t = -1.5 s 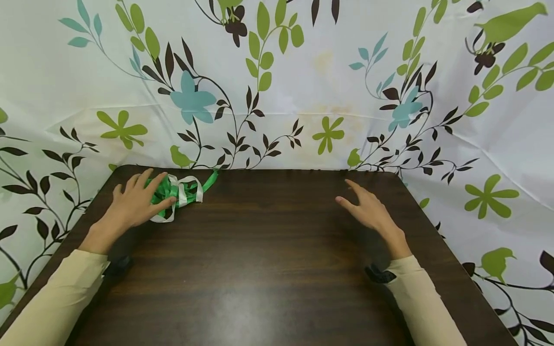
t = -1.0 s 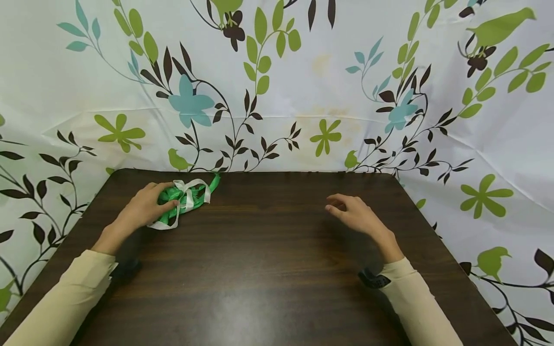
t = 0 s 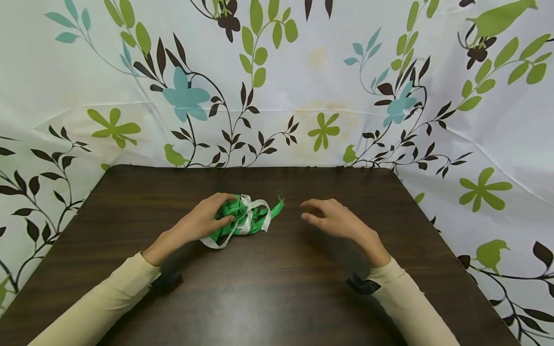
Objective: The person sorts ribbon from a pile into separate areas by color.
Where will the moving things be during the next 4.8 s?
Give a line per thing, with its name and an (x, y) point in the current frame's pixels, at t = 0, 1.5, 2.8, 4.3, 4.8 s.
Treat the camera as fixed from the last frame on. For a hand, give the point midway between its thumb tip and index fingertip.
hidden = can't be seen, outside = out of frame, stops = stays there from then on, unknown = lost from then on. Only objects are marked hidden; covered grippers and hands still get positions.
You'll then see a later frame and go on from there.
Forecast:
green satin ribbon: (240, 213) (264, 228) (267, 201) (258, 177) (262, 185)
green satin ribbon: (232, 212) (248, 236) (243, 244) stops
green satin ribbon: (246, 225) (262, 250) (266, 266) stops
white satin ribbon: (252, 206) (272, 244) (295, 252) stops
white satin ribbon: (218, 244) (238, 272) (250, 263) stops
left hand: (230, 212) (253, 242) (209, 214) (148, 172) (142, 192)
right hand: (299, 214) (265, 228) (316, 190) (371, 185) (389, 183)

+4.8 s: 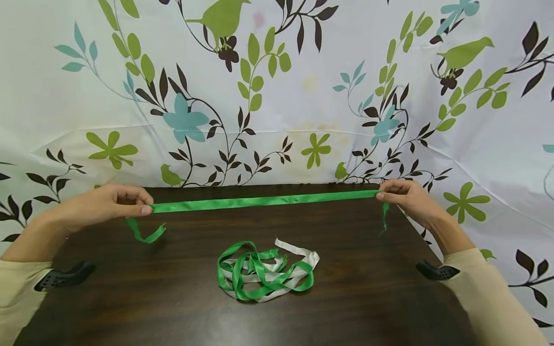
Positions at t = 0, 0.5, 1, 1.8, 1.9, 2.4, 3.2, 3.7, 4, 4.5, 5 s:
green satin ribbon: (260, 201) (253, 190) (250, 179) (255, 186) (255, 186) (256, 185) (248, 195) stops
green satin ribbon: (244, 262) (244, 262) (244, 262) (244, 262) (244, 262) (244, 262) (244, 262) (244, 262) (244, 262) (236, 259) (245, 249)
left hand: (143, 211) (126, 207) (131, 196) (141, 194) (141, 195) (140, 195) (141, 186) (193, 216) (220, 234) (233, 251) (239, 248)
right hand: (378, 197) (375, 192) (370, 185) (366, 190) (365, 191) (366, 191) (366, 179) (329, 198) (307, 210) (273, 231) (250, 249)

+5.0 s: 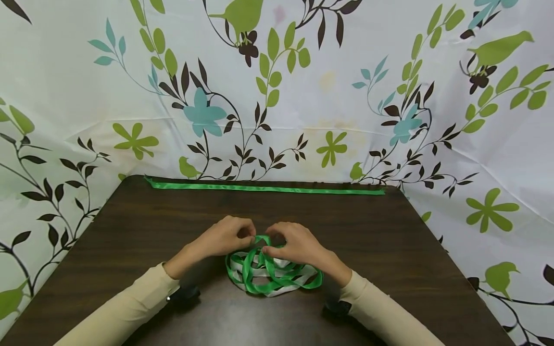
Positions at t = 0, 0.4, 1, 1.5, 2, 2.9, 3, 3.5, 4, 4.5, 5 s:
green satin ribbon: (257, 244) (257, 235) (261, 232) (267, 217) (272, 204) (277, 195) (278, 195) (275, 193) (272, 191) stops
left hand: (251, 243) (250, 239) (248, 240) (238, 233) (224, 224) (192, 206) (187, 204) (172, 191) (174, 185) (183, 186) (185, 188)
right hand: (262, 244) (271, 231) (288, 210) (314, 187) (339, 175) (380, 176) (380, 179) (377, 189) (370, 191) (360, 189) (351, 191)

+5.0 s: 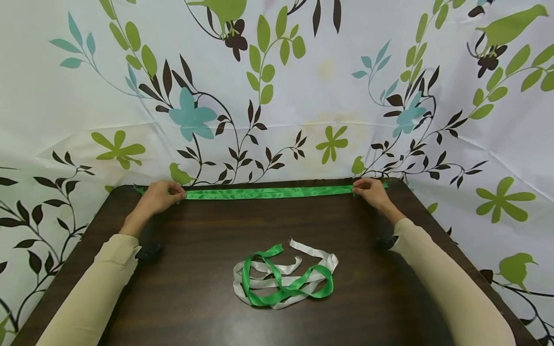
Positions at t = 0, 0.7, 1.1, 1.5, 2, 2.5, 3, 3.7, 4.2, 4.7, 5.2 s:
green satin ribbon: (284, 290) (284, 290) (284, 290) (284, 290) (284, 290) (282, 290) (282, 287) (278, 263) (280, 250) (281, 230) (288, 219)
left hand: (178, 196) (174, 195) (169, 182) (200, 200) (228, 230) (237, 244) (245, 249) (272, 271) (249, 258) (221, 235) (202, 217)
right hand: (354, 188) (355, 187) (354, 184) (330, 204) (310, 244) (304, 299) (299, 282) (293, 268) (308, 262) (330, 244) (343, 230)

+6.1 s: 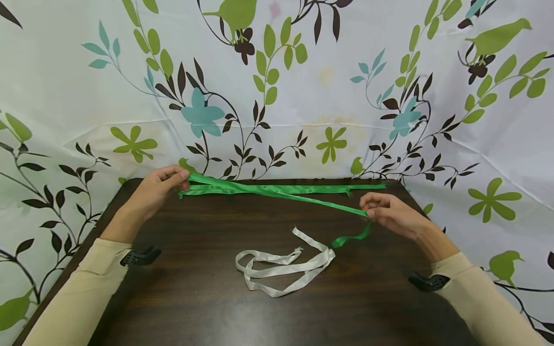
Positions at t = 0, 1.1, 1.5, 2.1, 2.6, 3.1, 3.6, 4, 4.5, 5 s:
green satin ribbon: (288, 196) (272, 196) (270, 197) (266, 196) (260, 197) stops
left hand: (183, 180) (169, 184) (176, 189) (180, 190) (166, 187) (198, 188) (226, 206) (237, 219) (255, 245) (271, 255)
right hand: (365, 212) (373, 205) (371, 199) (360, 193) (375, 187) (356, 193) (327, 238) (319, 259) (322, 261) (319, 266)

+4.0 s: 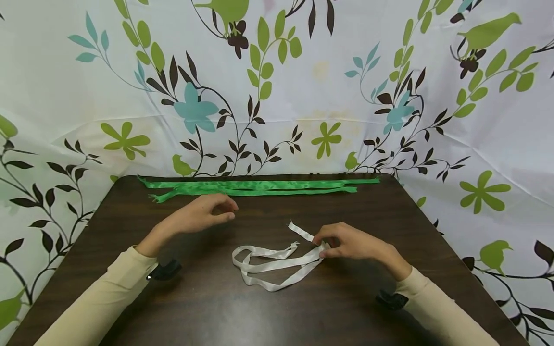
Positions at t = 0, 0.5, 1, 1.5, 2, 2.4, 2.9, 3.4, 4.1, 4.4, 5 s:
white satin ribbon: (292, 261) (293, 260) (293, 262) (293, 257) (292, 252) (294, 252) (291, 249) (295, 236) (295, 213) (291, 205) (283, 204)
left hand: (233, 216) (251, 241) (267, 251) (288, 265) (280, 263) (283, 264) (286, 255) (277, 252) (246, 219) (234, 210) (209, 203)
right hand: (316, 254) (319, 256) (315, 260) (304, 256) (306, 256) (308, 254) (303, 251) (313, 238) (344, 216) (355, 208) (360, 211)

